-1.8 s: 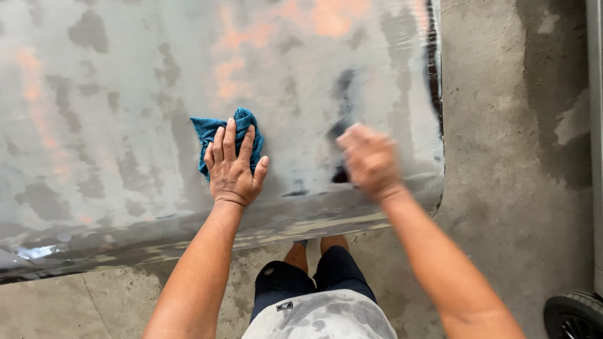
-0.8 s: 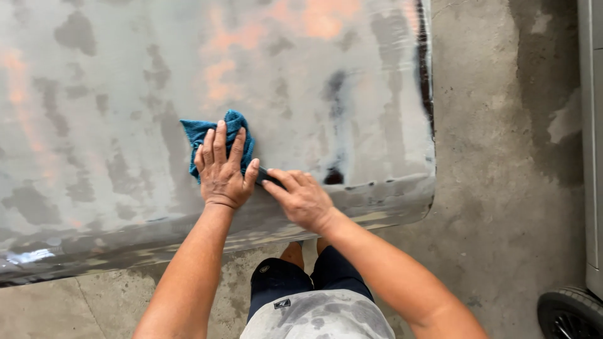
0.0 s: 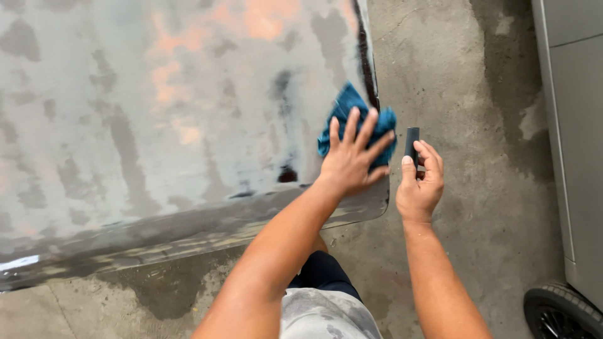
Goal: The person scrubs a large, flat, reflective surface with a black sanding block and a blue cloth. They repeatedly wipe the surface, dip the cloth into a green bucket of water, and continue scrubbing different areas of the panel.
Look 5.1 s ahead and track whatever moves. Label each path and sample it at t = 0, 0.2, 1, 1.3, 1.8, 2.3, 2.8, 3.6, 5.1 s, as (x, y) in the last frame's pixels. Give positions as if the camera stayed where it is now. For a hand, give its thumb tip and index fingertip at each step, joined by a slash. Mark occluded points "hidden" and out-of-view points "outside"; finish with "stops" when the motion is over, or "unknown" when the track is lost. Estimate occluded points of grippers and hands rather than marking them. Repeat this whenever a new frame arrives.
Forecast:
blue cloth: (356, 124) (282, 174) (368, 148) (392, 78) outside (305, 171) (326, 33) (214, 17) (122, 121)
black sanding block: (412, 148) (408, 150) (420, 144) (428, 146) (422, 140) (411, 142) (407, 141) (381, 125) (310, 23)
left hand: (388, 171)/(391, 133) (309, 211)/(313, 179) (388, 184)/(401, 160) (419, 114)/(429, 83) (371, 15)/outside (334, 204)/(335, 176) (364, 60)/(360, 23) (254, 24)/outside (158, 122)/(128, 99)
right hand: (407, 157)/(415, 143) (404, 159)/(410, 145) (412, 155)/(422, 140) (423, 157)/(432, 145) (414, 151)/(422, 138) (402, 152)/(409, 138) (396, 153)/(405, 139) (375, 137)/(381, 121) (306, 46)/(311, 23)

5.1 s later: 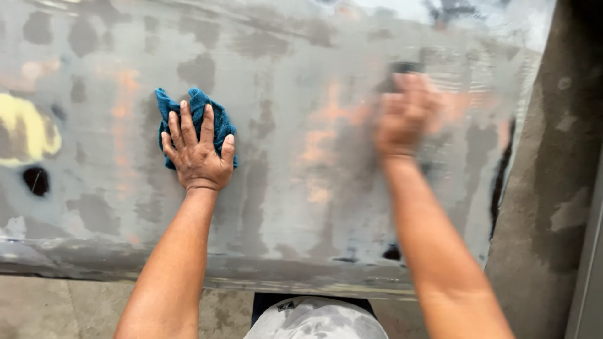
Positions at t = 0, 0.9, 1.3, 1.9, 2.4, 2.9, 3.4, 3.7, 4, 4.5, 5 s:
blue cloth: (196, 124) (170, 115) (166, 102) (171, 93) (169, 92) (171, 87) (175, 87) (181, 86) (181, 87) (179, 80) (181, 79)
black sanding block: (405, 76) (234, 76) (327, 80) (248, 117) (339, 127) (403, 172) (391, 185) (227, 201) (394, 231) (273, 218) (210, 214)
left hand: (229, 133)/(206, 104) (207, 129)/(189, 94) (199, 123)/(190, 86) (203, 121)/(197, 82) (200, 117)/(193, 78) (204, 114)/(196, 75) (205, 112)/(197, 71) (208, 112)/(201, 71) (208, 110)/(201, 71) (208, 106)/(200, 67) (208, 104)/(201, 64)
right hand: (393, 96)/(405, 76) (253, 105)/(236, 80) (312, 102)/(317, 83) (252, 142)/(243, 125) (330, 146)/(342, 128) (390, 177)/(404, 170) (379, 191)/(390, 183) (238, 224)/(230, 206) (384, 235)/(394, 227) (275, 237)/(270, 222) (221, 236)/(212, 218)

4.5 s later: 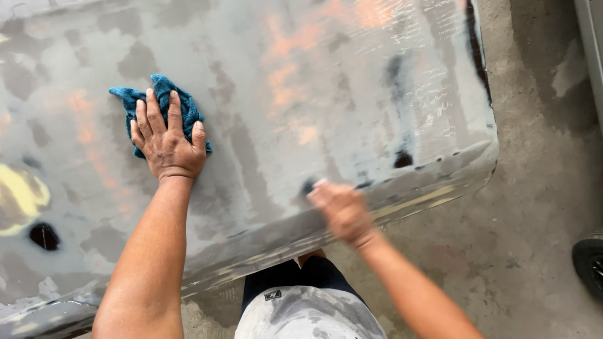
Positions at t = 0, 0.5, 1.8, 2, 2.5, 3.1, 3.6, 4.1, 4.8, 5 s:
blue cloth: (162, 113) (165, 113) (221, 118) (203, 48) (338, 175) (299, 76) (279, 187) (171, 238) (124, 274) (146, 271)
black sanding block: (311, 188) (255, 219) (458, 89) (457, 96) (449, 92) (413, 93) (420, 86) (415, 79) (293, 195) (252, 219)
left hand: (199, 123)/(174, 92) (199, 122)/(173, 90) (257, 135)/(246, 100) (247, 47)/(221, 9) (359, 215)/(367, 185) (343, 83)/(326, 49) (311, 207)/(303, 177) (202, 223)/(166, 215) (154, 273)/(125, 254) (170, 278)/(148, 260)
right hand: (322, 203)/(311, 193) (276, 232)/(258, 221) (443, 101)/(451, 87) (447, 103)/(457, 92) (440, 102)/(448, 89) (410, 106)/(411, 91) (414, 98)/(418, 84) (406, 92)/(411, 77) (300, 205)/(295, 193) (255, 232)/(250, 221)

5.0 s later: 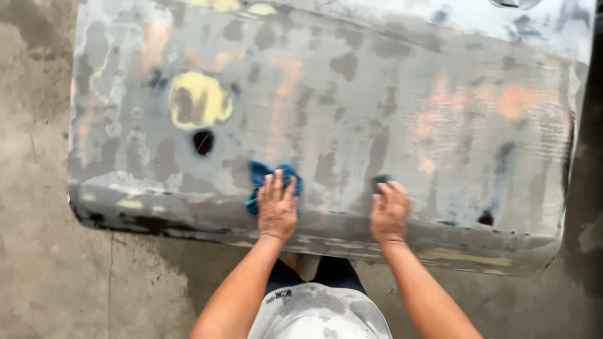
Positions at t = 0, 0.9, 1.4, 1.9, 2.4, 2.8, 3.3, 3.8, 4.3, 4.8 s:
blue cloth: (274, 186) (215, 176) (128, 181) (103, 177) (117, 141) (148, 103) (148, 47) (188, 54) (188, 54) (183, 65)
black sanding block: (382, 185) (116, 227) outside outside outside outside outside outside (148, 50) (154, 54)
left hand: (295, 197)/(291, 177) (87, 236)/(100, 217) outside outside outside outside outside (91, 2)/(104, 3) (147, 50)/(151, 51) (153, 53)/(157, 55)
right hand: (377, 196)/(381, 185) (113, 230)/(111, 215) outside outside outside outside outside outside (173, 36)/(179, 32) (182, 58)/(184, 60)

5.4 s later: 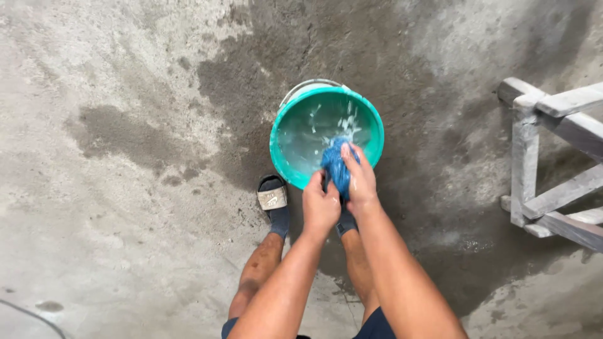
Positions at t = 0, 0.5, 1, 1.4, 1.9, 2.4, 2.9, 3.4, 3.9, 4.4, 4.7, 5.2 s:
blue cloth: (338, 164) (328, 137) (335, 203) (337, 180) (346, 199) (355, 197) outside outside outside outside outside outside
black sanding block: (299, 191) (303, 183) (289, 172) (345, 203) (311, 220) (339, 239) outside outside outside outside outside outside
left hand: (334, 180)/(335, 170) (305, 187)/(304, 182) (292, 178)/(287, 173) (349, 210)/(350, 202) (315, 229)/(310, 216) (347, 260)/(338, 232) outside outside outside outside outside outside
right hand: (345, 149)/(338, 146) (327, 150)/(332, 133) (356, 261)/(356, 239) (363, 156)/(342, 164) (351, 197)/(358, 180) (354, 174)/(350, 191) outside outside outside outside outside outside

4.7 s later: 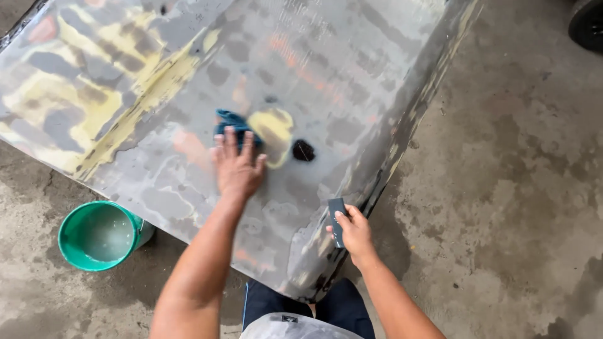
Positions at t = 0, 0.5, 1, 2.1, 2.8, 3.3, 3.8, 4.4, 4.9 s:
blue cloth: (236, 131) (266, 186) (307, 177) (297, 123) (233, 91) (228, 88) (226, 84) (233, 54) (235, 55)
black sanding block: (338, 221) (371, 164) (398, 134) (357, 20) outside outside (251, 22) outside (264, 15)
left hand: (264, 157)/(248, 131) (275, 201)/(264, 199) (339, 170)/(319, 153) (310, 113)/(287, 117) (249, 88)/(221, 91) (244, 86)/(216, 88) (243, 82)/(213, 83) (250, 51)/(223, 46) (252, 56)/(225, 48)
right hand: (338, 214)/(334, 209) (370, 164)/(363, 152) (398, 134)/(391, 120) (359, 20)/(352, 13) outside outside (270, 22)/(258, 21) outside (281, 19)/(271, 16)

